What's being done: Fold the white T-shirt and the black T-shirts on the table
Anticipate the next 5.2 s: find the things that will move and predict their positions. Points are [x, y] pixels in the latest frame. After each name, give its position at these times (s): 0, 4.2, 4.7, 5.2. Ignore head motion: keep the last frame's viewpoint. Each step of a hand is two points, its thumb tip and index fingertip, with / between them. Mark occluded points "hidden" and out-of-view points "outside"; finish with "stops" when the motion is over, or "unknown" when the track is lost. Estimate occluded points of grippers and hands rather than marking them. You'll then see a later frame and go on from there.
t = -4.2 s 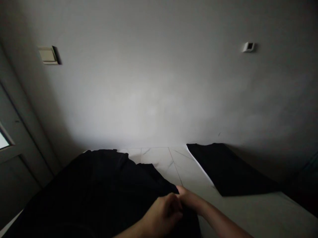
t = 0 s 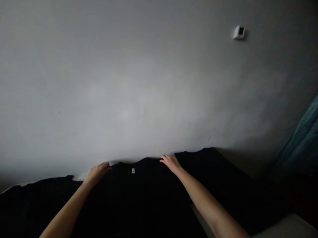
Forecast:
black T-shirt: [135, 205] outside outside outside
right hand: [160, 161]/[162, 160] [196, 222]/[208, 230] outside outside

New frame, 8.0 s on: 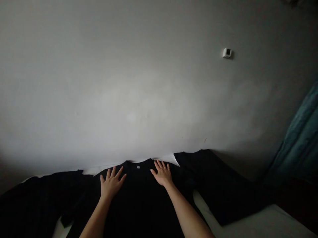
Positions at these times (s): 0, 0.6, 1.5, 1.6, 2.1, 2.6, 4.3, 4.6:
black T-shirt: [137, 208] [134, 206] [134, 234] [134, 235] [132, 237] [131, 232] outside [133, 220]
left hand: [124, 177]/[122, 167] [108, 177]/[104, 171] [111, 212]/[113, 209] [110, 215]/[112, 211] [111, 203]/[113, 199] [118, 188]/[119, 188] [77, 163]/[79, 160] [83, 167]/[85, 163]
right hand: [151, 169]/[154, 162] [152, 170]/[154, 162] [132, 186]/[136, 184] [134, 187]/[139, 186] [136, 193]/[134, 183] [131, 180]/[130, 179] [189, 145]/[189, 146] [189, 145]/[187, 144]

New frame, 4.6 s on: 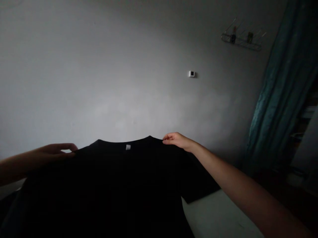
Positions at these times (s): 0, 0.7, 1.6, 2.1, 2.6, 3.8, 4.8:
black T-shirt: [119, 198] [129, 196] [124, 206] [125, 203] [130, 204] [125, 196] [85, 223]
left hand: [81, 166]/[82, 164] [106, 170]/[106, 171] [88, 183]/[84, 184] [112, 178]/[117, 173] [111, 180]/[118, 175] [100, 162]/[98, 164] outside/[2, 9]
right hand: [160, 144]/[160, 144] [147, 162]/[148, 162] [104, 179]/[107, 172] [111, 179]/[112, 170] [149, 166]/[149, 160] [148, 155]/[149, 156] [178, 55]/[178, 61]

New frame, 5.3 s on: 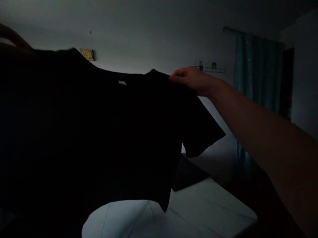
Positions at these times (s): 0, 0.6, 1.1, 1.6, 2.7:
black T-shirt: [104, 145] [126, 188] [133, 198] [134, 196] [130, 207]
right hand: [172, 73]/[171, 84] [148, 139]/[151, 141] [146, 168]/[146, 171] [147, 165]/[147, 165] [133, 187]/[133, 181]

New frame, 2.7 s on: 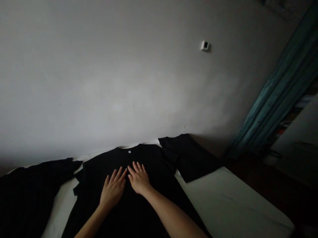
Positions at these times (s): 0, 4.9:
right hand: [133, 172]/[132, 165] outside/[195, 210]

